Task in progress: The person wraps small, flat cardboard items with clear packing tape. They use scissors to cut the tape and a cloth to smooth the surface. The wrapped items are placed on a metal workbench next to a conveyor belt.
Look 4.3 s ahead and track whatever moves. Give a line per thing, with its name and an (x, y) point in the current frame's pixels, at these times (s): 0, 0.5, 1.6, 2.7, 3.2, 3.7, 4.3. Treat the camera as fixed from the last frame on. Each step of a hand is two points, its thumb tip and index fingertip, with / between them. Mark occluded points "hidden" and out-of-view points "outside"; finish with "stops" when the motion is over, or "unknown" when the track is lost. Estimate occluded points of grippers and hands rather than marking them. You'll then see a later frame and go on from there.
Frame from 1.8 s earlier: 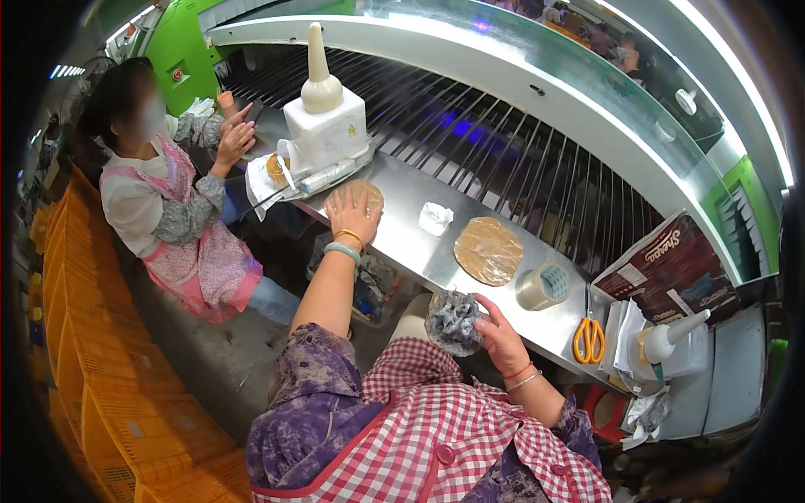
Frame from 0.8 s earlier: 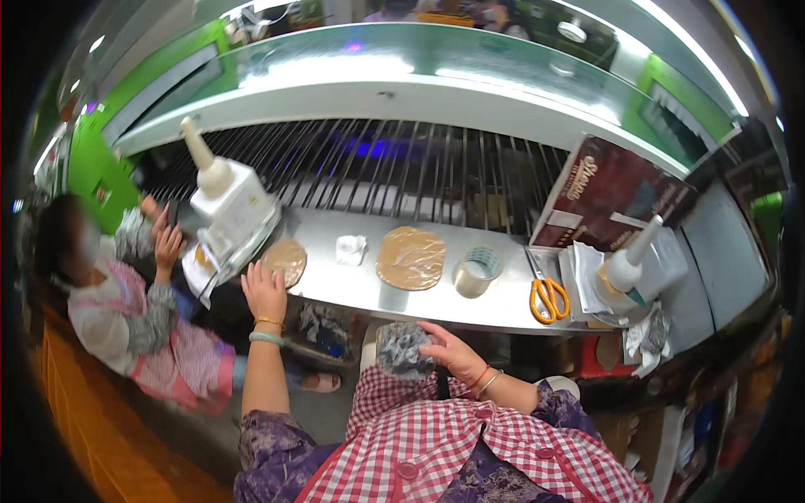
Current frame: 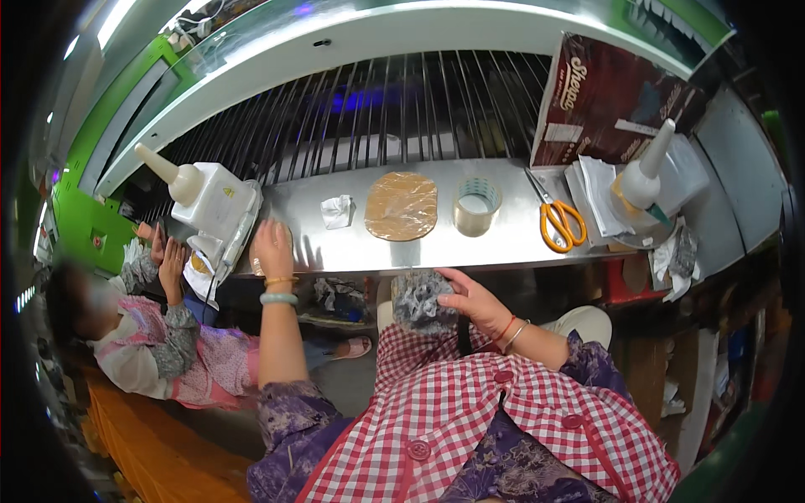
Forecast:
gray crumpled wad on a cardboard pad: (423, 302) (432, 263) (347, 217) (346, 232) (353, 273) (367, 280) (373, 280)
left hand: (280, 227)/(269, 217) (420, 281)/(415, 255) (318, 230)/(335, 211) (312, 252)/(336, 230) (313, 295)/(340, 267) (327, 300)/(349, 274) (336, 299)/(358, 276)
right hand: (440, 299)/(435, 272) (444, 275)/(449, 236) (413, 217)/(410, 213) (404, 202)/(406, 188) (395, 231)/(386, 211) (407, 220)/(397, 212) (404, 212)/(393, 204)

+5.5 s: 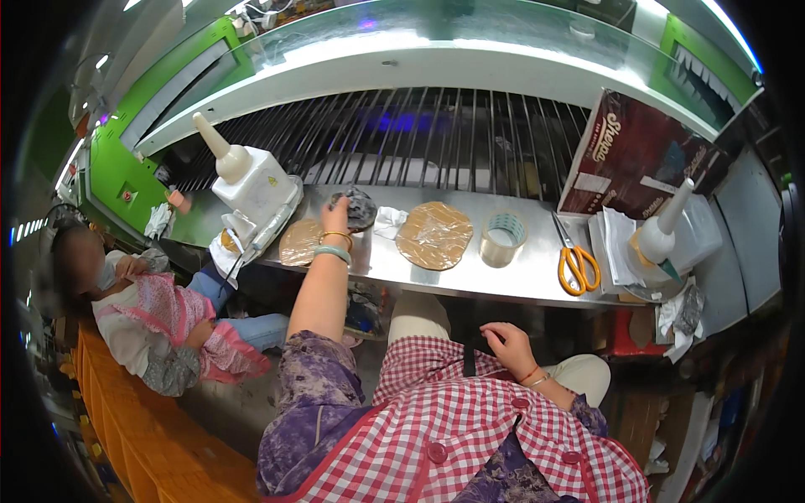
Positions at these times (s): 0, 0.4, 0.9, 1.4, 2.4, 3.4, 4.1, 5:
gray crumpled wad on a cardboard pad: (355, 210) (341, 201) stops
plain octagonal cardboard piece: (643, 327) (643, 327) (643, 327) (643, 327) hidden hidden hidden (584, 346)
left hand: (347, 197)/(334, 200) (364, 231)/(352, 216) (495, 363)/(496, 354) (467, 380)/(463, 377) (503, 256)/(516, 240) (526, 280)/(535, 251) (525, 288)/(529, 259) (546, 318)/(546, 285)
right hand: (489, 334)/(485, 329) (490, 337)/(487, 332) (520, 349)/(519, 349) (522, 370)/(522, 370) (575, 331)/(575, 327) (627, 342)/(636, 343) (634, 355)/(644, 356) (604, 353)/(603, 341)

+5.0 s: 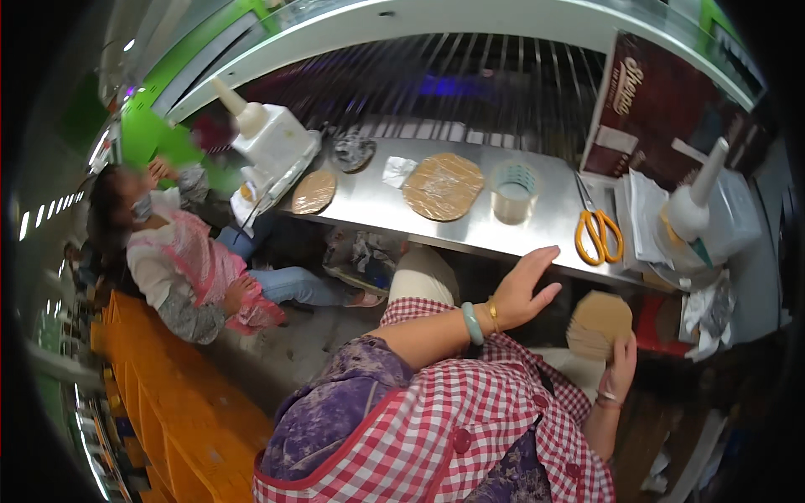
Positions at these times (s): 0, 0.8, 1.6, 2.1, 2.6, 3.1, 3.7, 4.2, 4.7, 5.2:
roll of clear packing tape: (513, 192) (513, 192) (510, 192) (539, 173) (599, 184) (601, 190) (579, 189) (546, 164) (556, 176) (540, 207)
plain octagonal cardboard piece: (599, 326) (529, 276) (438, 233) (479, 239) (509, 224) stops
left hand: (553, 285)/(555, 247) (502, 273)/(512, 257) (412, 224)/(414, 211) (465, 222)/(469, 208) (521, 190)/(525, 176) (532, 194)/(539, 181) (515, 198)/(523, 170) (489, 193)/(498, 153) (491, 213)/(504, 173) (488, 251)/(499, 223)
right hand: (619, 337)/(620, 324) (560, 315)/(572, 293) (500, 216)/(512, 193) (560, 164)/(552, 165) (638, 198)/(618, 168) (650, 203)/(624, 172) (629, 193)/(602, 166) (592, 151)/(548, 141) (602, 164)/(565, 150) (596, 189)/(544, 186)

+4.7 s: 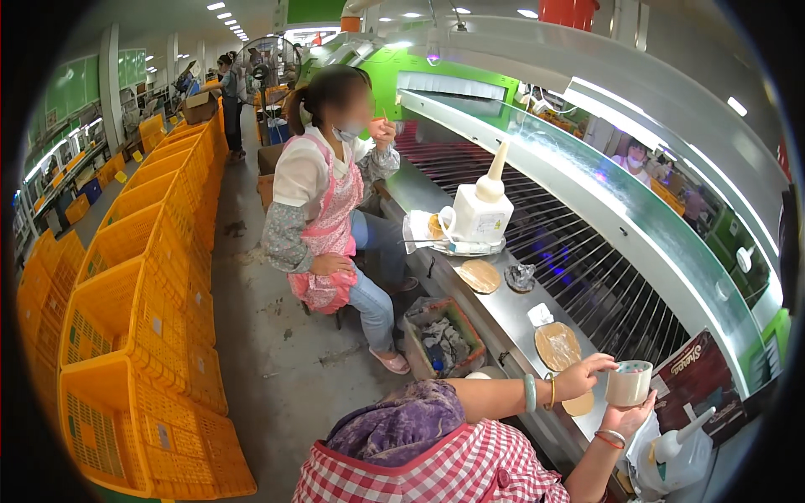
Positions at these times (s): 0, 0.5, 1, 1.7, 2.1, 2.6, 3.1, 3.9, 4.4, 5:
roll of clear packing tape: (629, 384) (617, 393) (615, 368) (629, 387) (624, 389) (617, 399) (608, 403) (600, 406) stops
left hand: (592, 380)/(615, 365) (578, 398)/(596, 387) (599, 375)/(605, 370) (604, 395)/(609, 388) (594, 406)/(600, 398) (589, 408)/(593, 406) (593, 390)/(605, 389) (589, 392)/(596, 398) (587, 396)/(594, 397) (578, 407)/(596, 392)
right hand: (656, 389)/(645, 373) (653, 395)/(632, 382) (636, 400)/(632, 384) (609, 415)/(619, 406) (593, 418)/(610, 407) (577, 423)/(611, 414) (564, 432)/(594, 421) (555, 435)/(586, 423) (557, 434)/(587, 422) (565, 443)/(592, 423)

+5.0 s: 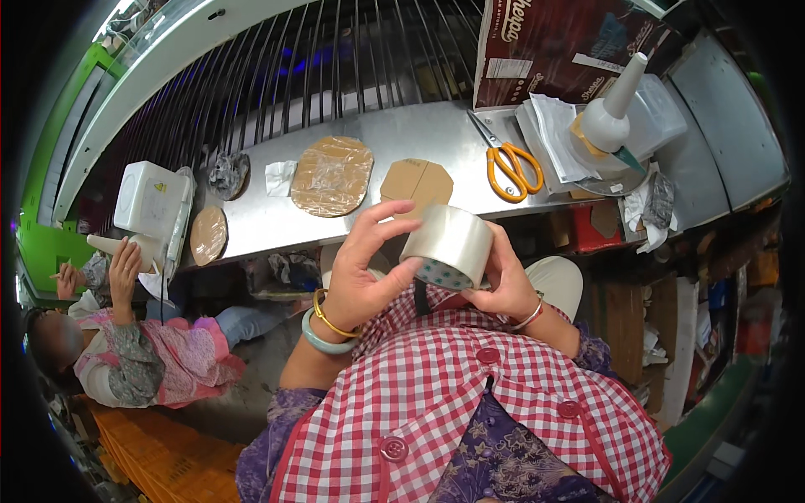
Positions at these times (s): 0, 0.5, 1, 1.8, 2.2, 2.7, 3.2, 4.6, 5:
roll of clear packing tape: (447, 246) (462, 276) (469, 302) (462, 303) (458, 300) (454, 298) (449, 298) (440, 266) (420, 289)
left hand: (415, 266)/(414, 219) (402, 262)/(430, 225) (420, 283)/(468, 279) (421, 297)/(442, 286) (426, 285)/(437, 278) (428, 283)/(428, 281) (424, 282)/(419, 285) (390, 253)/(416, 245) (391, 240)/(402, 270)
right hand: (463, 293)/(469, 223) (500, 290)/(463, 221) (502, 284)/(449, 251) (496, 276)/(441, 265) (489, 264)/(438, 267) (476, 261)/(437, 276) (465, 258)/(439, 276) (472, 286)/(454, 218) (450, 310)/(430, 256)

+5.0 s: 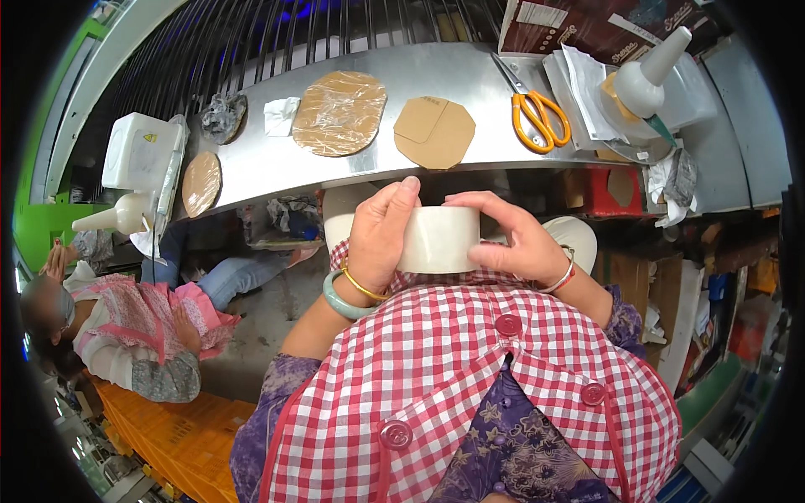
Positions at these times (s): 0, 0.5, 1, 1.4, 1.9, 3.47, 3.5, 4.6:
roll of clear packing tape: (439, 239) (439, 253) (442, 255) (442, 253) (449, 254) (452, 253) (452, 253) (453, 176)
left hand: (409, 181)/(419, 216) (416, 194)/(426, 216) (420, 198)/(432, 218) (417, 197)/(431, 214) (428, 202)/(440, 206) (431, 203)/(441, 194) (430, 203)/(440, 194) (427, 178)/(423, 142)
right hand: (473, 265)/(452, 202) (451, 254)/(445, 235) (447, 252)/(445, 243) (460, 243)/(445, 239) (452, 235)/(451, 240) (457, 239)/(450, 237) (458, 237)/(451, 237) (471, 226)/(482, 192)

